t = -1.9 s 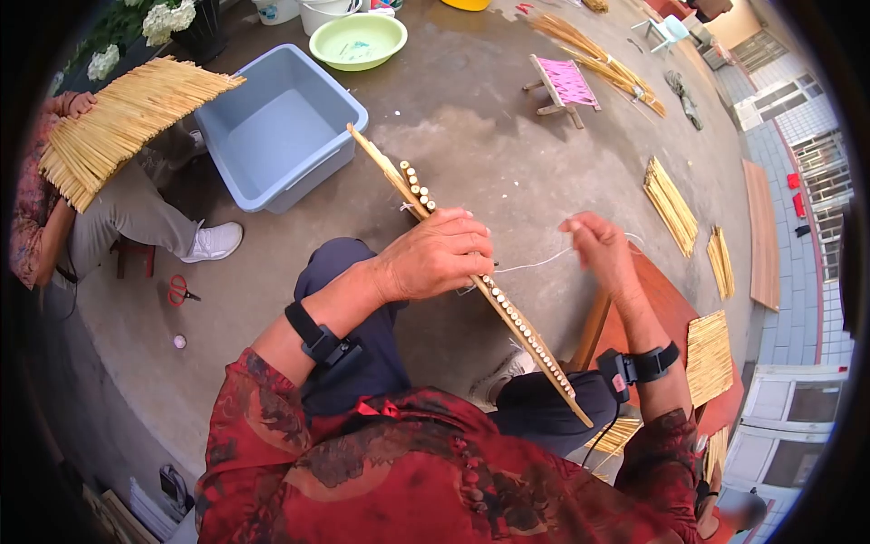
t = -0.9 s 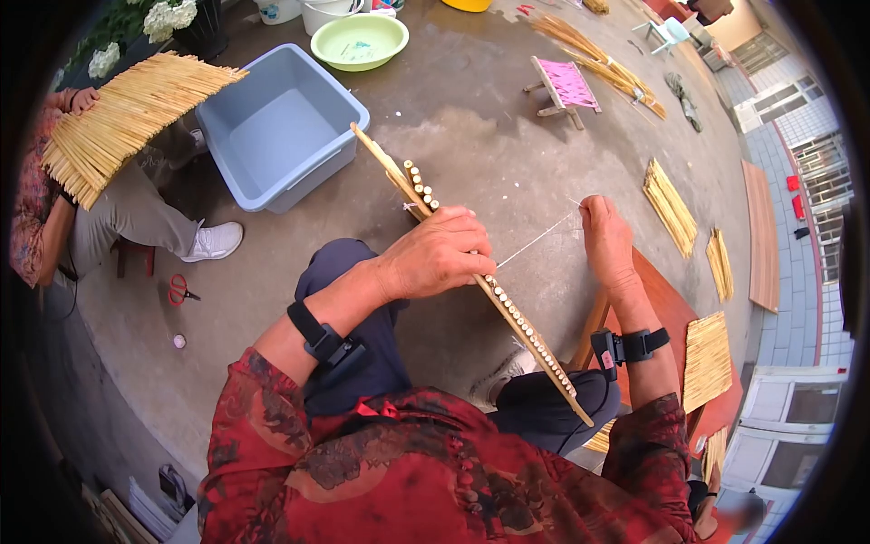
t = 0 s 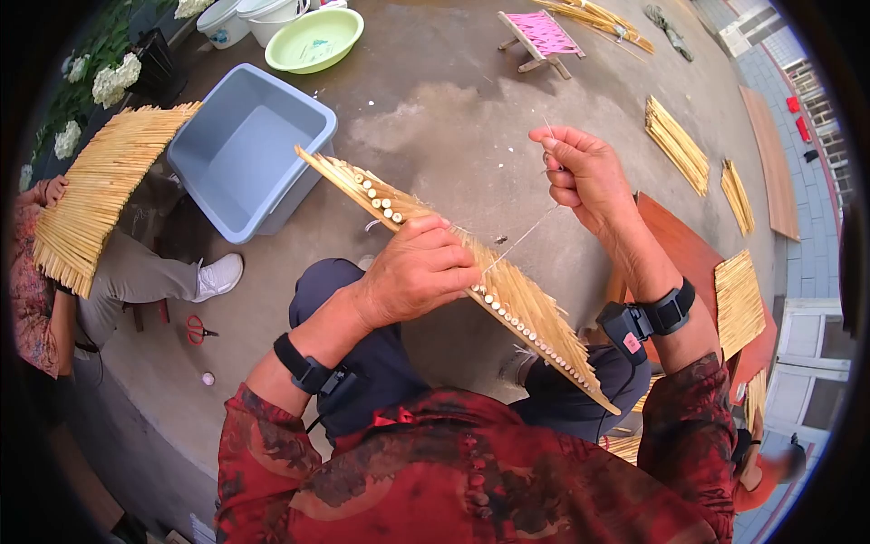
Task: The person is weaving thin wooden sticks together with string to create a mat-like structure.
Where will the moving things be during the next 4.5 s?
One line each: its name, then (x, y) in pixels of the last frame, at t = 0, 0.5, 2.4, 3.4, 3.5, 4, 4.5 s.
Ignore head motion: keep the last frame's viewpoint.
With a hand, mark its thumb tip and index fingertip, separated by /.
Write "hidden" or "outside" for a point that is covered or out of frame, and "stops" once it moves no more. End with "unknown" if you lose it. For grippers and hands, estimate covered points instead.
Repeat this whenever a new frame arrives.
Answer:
woven stick mat: (483, 275) (471, 277) (457, 255) (459, 284) (457, 292) (450, 289) (440, 288)
white string with needle: (541, 220) (554, 213) (471, 305) (518, 249) (513, 248) (522, 254) (518, 256)
left hand: (458, 296)/(474, 284) (423, 292)/(447, 277) (431, 291)/(445, 285) (479, 266)/(482, 247) (479, 269)/(487, 253) (465, 253)/(467, 245) (461, 255)/(462, 249)
right hand: (541, 145)/(527, 143) (554, 234)/(547, 223) (506, 303)/(487, 300) (545, 251)/(524, 243) (538, 253)/(520, 245) (540, 252)/(518, 246) (539, 249)/(514, 248)

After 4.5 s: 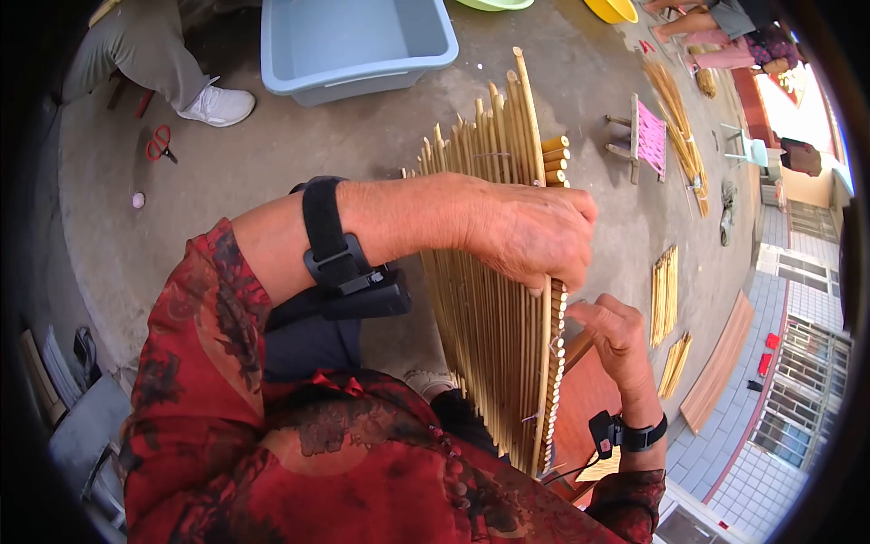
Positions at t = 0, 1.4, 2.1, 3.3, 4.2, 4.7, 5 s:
woven stick mat: (496, 299) (497, 296) (505, 295) (527, 283) stops
white string with needle: (563, 316) (574, 335) (579, 331) (602, 324) (597, 321) (592, 323) (591, 325)
left hand: (540, 286)/(546, 284) (546, 278)/(556, 276) (550, 277)/(560, 279) (589, 278)/(606, 275) (572, 278)/(595, 277) stops
right hand: (580, 322)/(569, 309) (567, 320)/(570, 308) (577, 313)/(583, 300) (599, 298)/(595, 296) (594, 303)/(589, 298) (589, 309)/(590, 296) unknown

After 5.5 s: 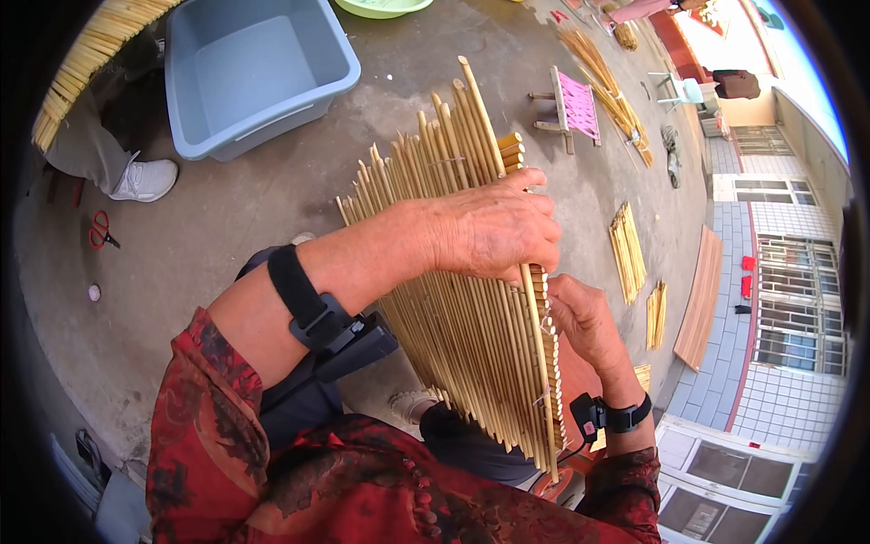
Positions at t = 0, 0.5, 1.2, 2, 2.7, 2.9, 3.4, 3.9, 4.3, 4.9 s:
woven stick mat: (469, 299) (469, 299) (468, 306) (651, 385) (617, 366) (629, 366) (613, 407) (583, 351) (584, 284) (525, 358)
white string with needle: (549, 324) (542, 323) (541, 319) (629, 357) (712, 393) (691, 355) (699, 334) (748, 423) (555, 327) (519, 370)
left hand: (512, 284)/(533, 272) (509, 291)/(522, 276) (505, 290)/(528, 274) (661, 295)/(678, 259) (650, 286)/(657, 246) (658, 284)/(667, 242) (657, 311)/(669, 274) (646, 233)/(641, 187) (558, 241)/(570, 226) (490, 341)/(505, 334)
right hand: (541, 306)/(539, 294) (538, 308)/(536, 297) (531, 340)/(547, 290) (671, 354)/(687, 347) (704, 410)/(717, 409) (663, 369)/(680, 364) (663, 365)/(679, 366) (744, 443)/(735, 444) (615, 469)/(611, 470) (534, 370)/(519, 365)

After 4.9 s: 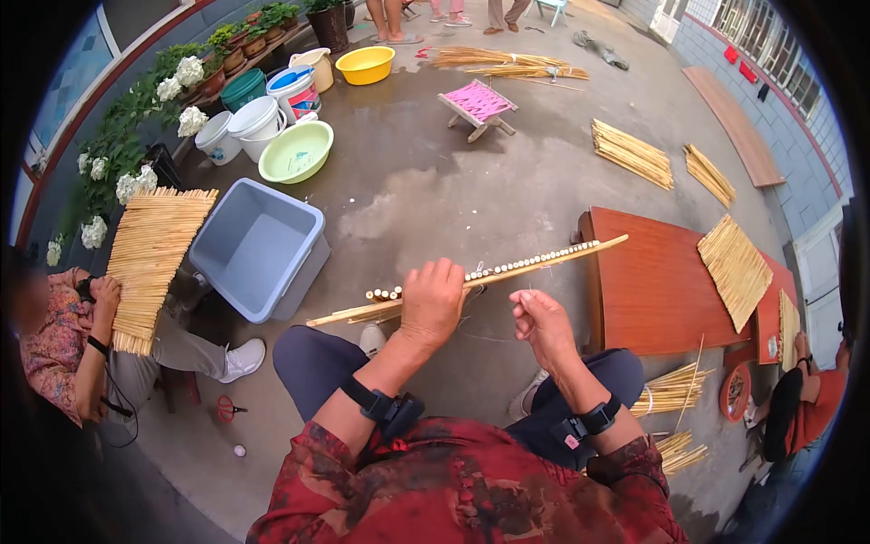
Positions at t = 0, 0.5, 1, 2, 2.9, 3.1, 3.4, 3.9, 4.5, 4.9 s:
woven stick mat: (469, 283) (500, 299) (511, 305) (505, 313) (505, 313) (505, 313) (505, 313) (529, 305) (524, 305) (520, 304)
white string with needle: (508, 299) (498, 310) (493, 327) (488, 314) (509, 345) (505, 342) (523, 375) (568, 391) (579, 385) (571, 395)
left hand: (464, 294)/(460, 281) (480, 311)/(478, 305) (477, 316)/(481, 314) (459, 290)/(458, 281) (481, 250)/(491, 218) (456, 274)/(477, 244) (477, 295)/(502, 268) (504, 316)/(529, 292) (496, 340)/(524, 304) (499, 343)/(520, 313)
right hand: (519, 291)/(507, 295) (526, 326)/(513, 332) (523, 346)/(506, 349) (511, 346)/(493, 349) (522, 354)/(505, 357) (512, 374)/(505, 375) (558, 430)/(550, 438) (628, 431)/(621, 438) (685, 403)/(681, 394) (679, 440)/(674, 435)

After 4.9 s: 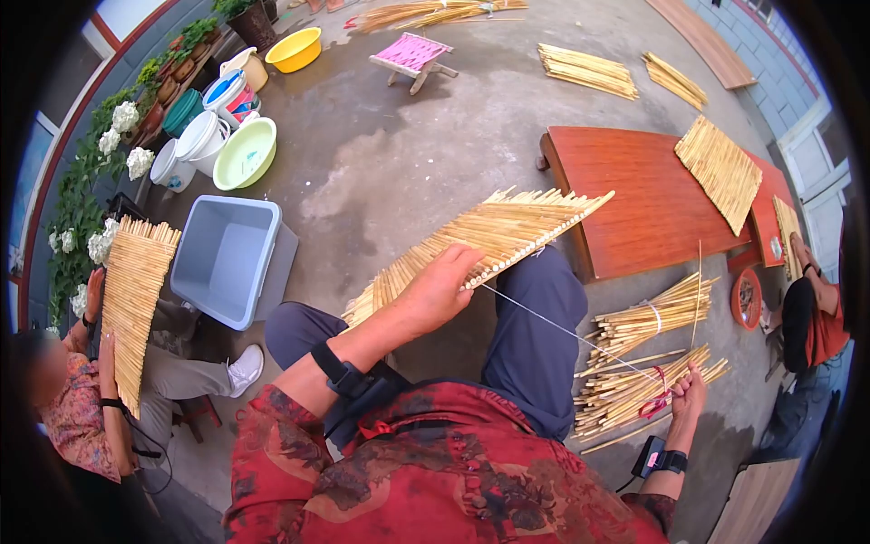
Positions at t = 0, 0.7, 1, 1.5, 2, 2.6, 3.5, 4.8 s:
woven stick mat: (473, 248) (456, 215) (450, 226) (465, 218) (459, 223) (459, 227) (463, 221) (471, 277)
white string with needle: (571, 333) (535, 281) (463, 234) (552, 263) (535, 278) (513, 307) (538, 274) (578, 316)
left hand: (467, 293)/(481, 257) (437, 227)/(431, 214) (426, 227)/(418, 216) (424, 229)/(416, 210) (416, 230)/(408, 213) (404, 236)/(404, 208) (407, 260)/(410, 228) (451, 351)/(466, 319)
right hand: (694, 365)/(688, 359) (659, 261)/(648, 250) (481, 252)/(474, 264) (468, 238)/(457, 263) (461, 262)/(452, 283) (549, 219)/(535, 210) (447, 246)/(446, 241) (498, 357)/(493, 349)

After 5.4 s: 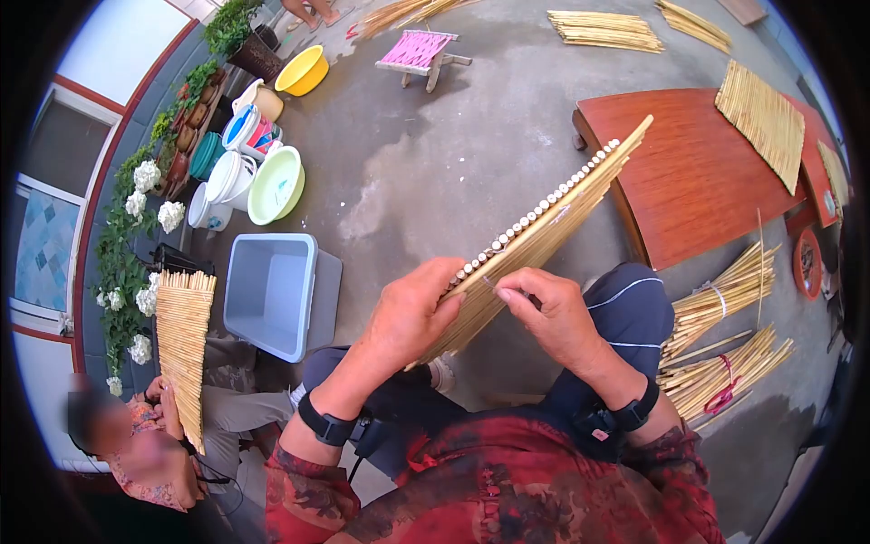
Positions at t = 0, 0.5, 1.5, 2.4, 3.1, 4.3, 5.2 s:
woven stick mat: (510, 265) (494, 230) (490, 229) (492, 250) (498, 282) (508, 298) (529, 316)
white string with needle: (618, 296) (589, 286) (588, 280) (621, 291) (631, 290) hidden (633, 349)
left hand: (458, 300)/(464, 267) (425, 266)/(421, 239) (419, 266)/(416, 238) (437, 297)/(440, 264) (461, 321)/(466, 289) (473, 339)/(483, 310) (491, 386)/(503, 351)
right hand: (504, 293)/(502, 286) (460, 264)/(452, 250) (456, 259)/(446, 246) (477, 284)/(471, 275) (522, 319)/(516, 309) unknown

